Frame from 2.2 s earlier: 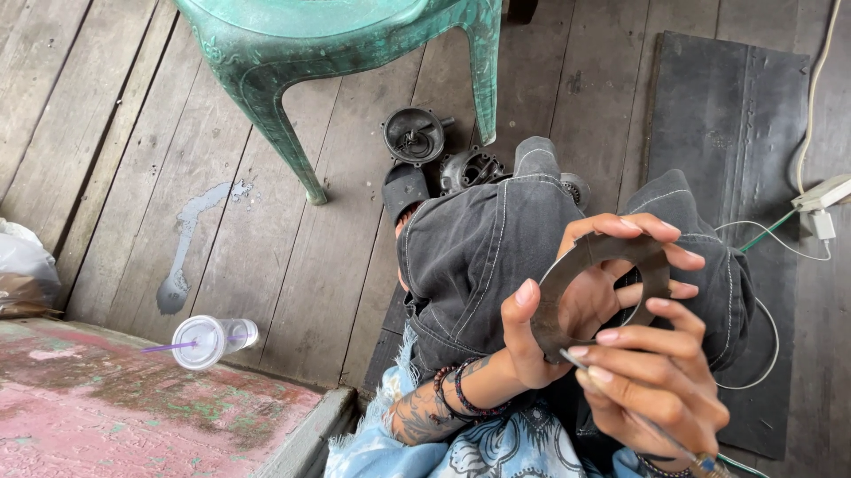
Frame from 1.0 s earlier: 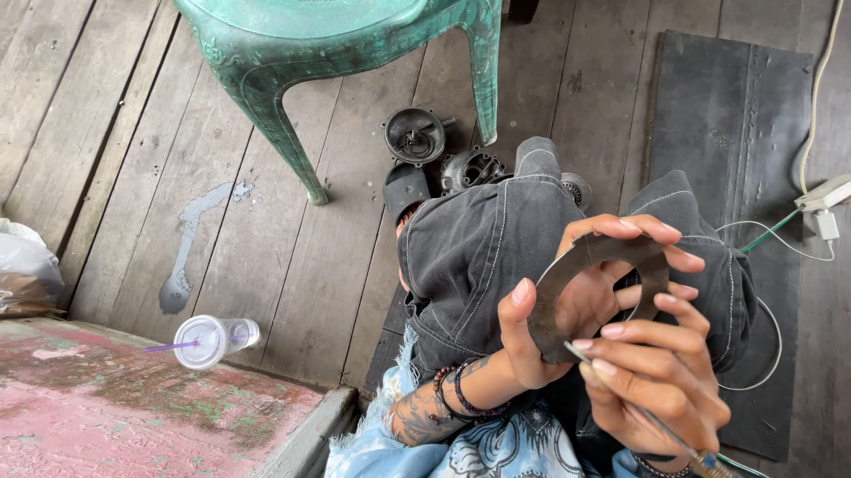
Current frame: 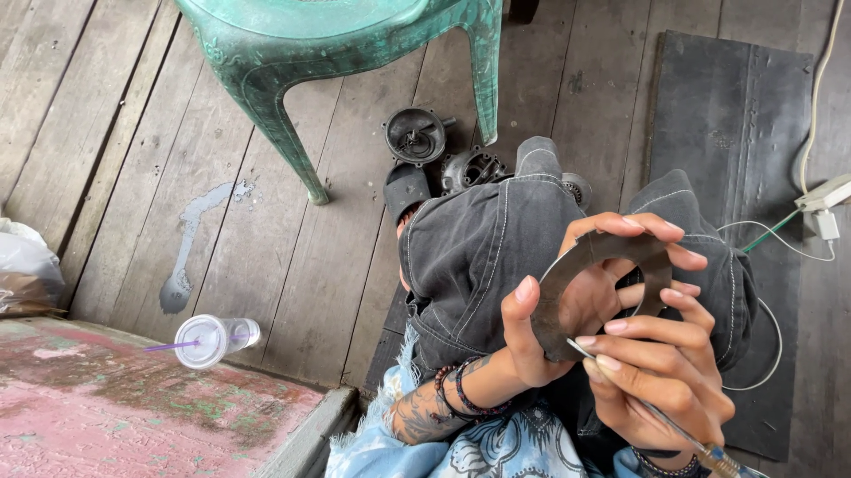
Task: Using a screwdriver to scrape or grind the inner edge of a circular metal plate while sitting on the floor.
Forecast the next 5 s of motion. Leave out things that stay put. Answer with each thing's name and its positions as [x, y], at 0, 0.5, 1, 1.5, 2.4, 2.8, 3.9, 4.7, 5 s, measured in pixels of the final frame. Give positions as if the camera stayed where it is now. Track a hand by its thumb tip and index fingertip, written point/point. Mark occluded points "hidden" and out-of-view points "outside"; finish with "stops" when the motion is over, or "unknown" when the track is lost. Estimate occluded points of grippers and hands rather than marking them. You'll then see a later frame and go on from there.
blue-handled screwdriver: [705, 451] [700, 457] [680, 466] [677, 464] [687, 463] [696, 456] stops
right hand: [588, 350]/[607, 362] [586, 346]/[603, 367] [568, 368]/[581, 380] [567, 369]/[580, 381] [574, 363]/[588, 374] [580, 358]/[595, 370] [588, 345]/[607, 362] [583, 352]/[600, 367] [581, 353]/[597, 368]

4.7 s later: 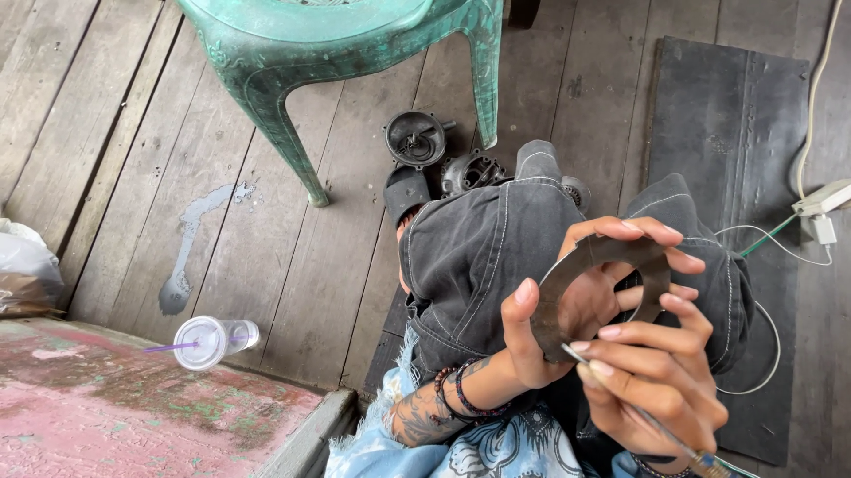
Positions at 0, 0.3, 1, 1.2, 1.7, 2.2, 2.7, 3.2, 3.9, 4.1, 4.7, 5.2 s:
dark metal ring plate: [600, 299] [600, 299] [599, 300] [603, 303] [578, 302] [547, 318] [533, 317] [493, 316] [505, 326] [515, 346] [556, 335] [544, 319]
blue-handled screwdriver: [698, 457] [699, 458] [677, 471] [690, 464] [678, 453] [637, 468] [759, 454] outside [768, 419] [756, 399] [762, 354] [733, 384]
left hand: [539, 283]/[638, 236] [540, 284]/[638, 237] [536, 288]/[638, 240] [539, 287]/[640, 239] [498, 288]/[599, 227] [464, 307]/[556, 241] [443, 293]/[548, 225] [411, 316]/[506, 186] [423, 323]/[504, 212] [439, 340]/[535, 227] [544, 409]/[533, 230] [473, 350]/[519, 206]
right hand: [582, 356]/[598, 370] [580, 357]/[595, 371] [567, 375]/[581, 385] [578, 359]/[593, 373] [557, 356]/[565, 368] [525, 387]/[528, 392] [590, 407]/[609, 412] [679, 379]/[668, 368] [619, 397]/[612, 404] [618, 399]/[600, 401] [612, 338]/[592, 336] [598, 334]/[587, 323]

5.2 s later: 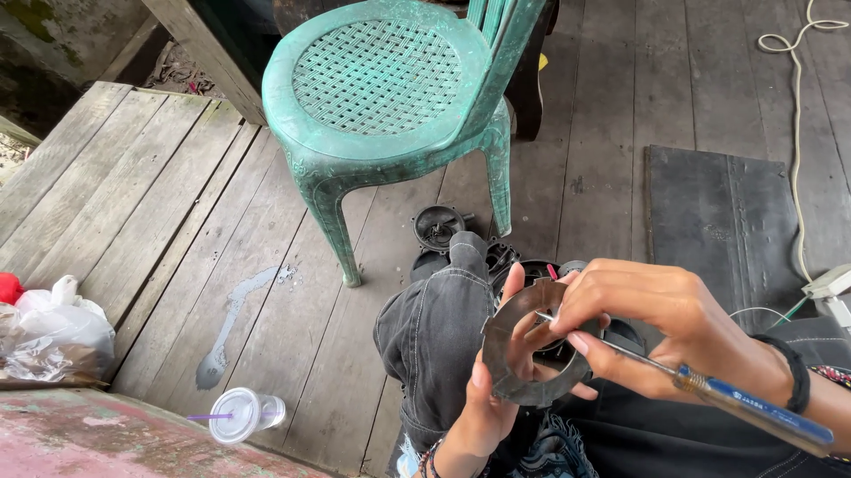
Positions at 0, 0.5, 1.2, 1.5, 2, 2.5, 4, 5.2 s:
blue-handled screwdriver: [679, 376] [681, 375] [690, 364] [690, 363] [698, 342] [693, 339] [694, 334] [690, 356]
left hand: [488, 359]/[518, 263] [485, 342]/[527, 268] [493, 361]/[541, 269] [490, 364]/[535, 270] [486, 365]/[532, 271] [488, 368]/[532, 270] [490, 365]/[531, 276] [481, 365]/[530, 274]
right hand: [582, 350]/[571, 337] [581, 343]/[581, 331] [589, 331]/[587, 320] [589, 340]/[594, 333] [587, 332]/[595, 328] [577, 324]/[573, 311] [583, 333]/[576, 328] [582, 337]/[569, 329]

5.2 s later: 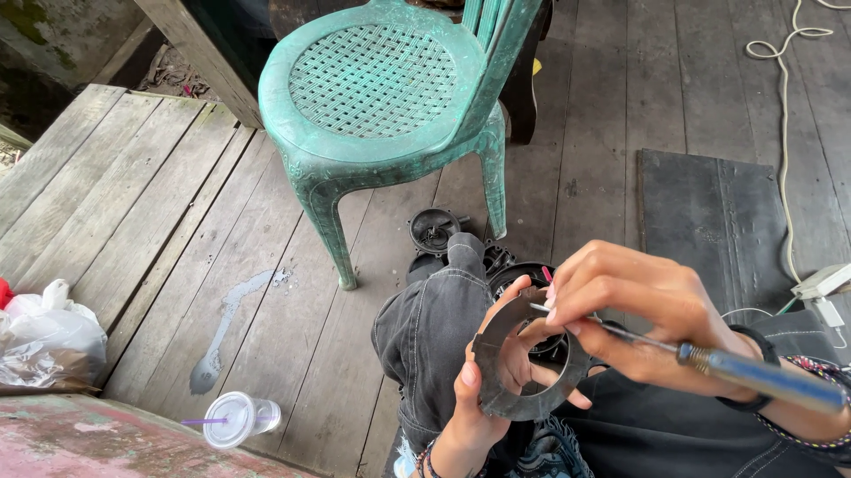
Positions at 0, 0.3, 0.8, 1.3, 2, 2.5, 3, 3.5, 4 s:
blue-handled screwdriver: [682, 352] [678, 349] [687, 345] [690, 336] [696, 329] [691, 341] [690, 333] stops

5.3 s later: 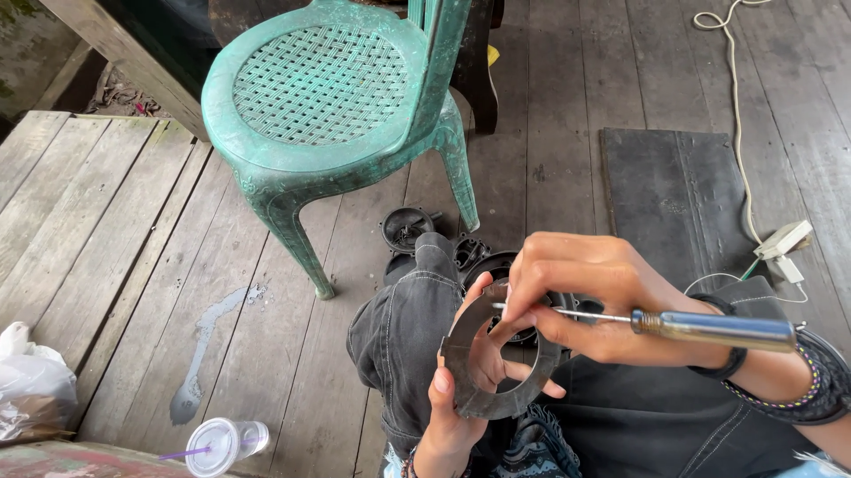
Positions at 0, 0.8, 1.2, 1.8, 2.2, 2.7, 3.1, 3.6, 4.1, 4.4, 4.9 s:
blue-handled screwdriver: [636, 320] [637, 327] [638, 331] [632, 328] [623, 329] [627, 315] [629, 304] [633, 310] [635, 310] [635, 313] [632, 320]
left hand: [452, 369]/[485, 273] [447, 366]/[486, 272] [448, 369]/[486, 274] [441, 383]/[477, 275] [437, 386]/[471, 277] [441, 390]/[476, 277] [448, 389]/[479, 277] [451, 385]/[483, 276] [450, 386]/[482, 275] [450, 385]/[482, 276] [457, 387]/[483, 278]
right hand: [541, 327]/[525, 322] [544, 331]/[524, 325] [537, 330]/[522, 325] [531, 329]/[513, 330] [522, 330]/[505, 334] [520, 325]/[512, 322] [520, 320]/[511, 315] [525, 327]/[517, 325] [522, 322]/[520, 308] [527, 329]/[521, 326] [524, 322]/[513, 323]

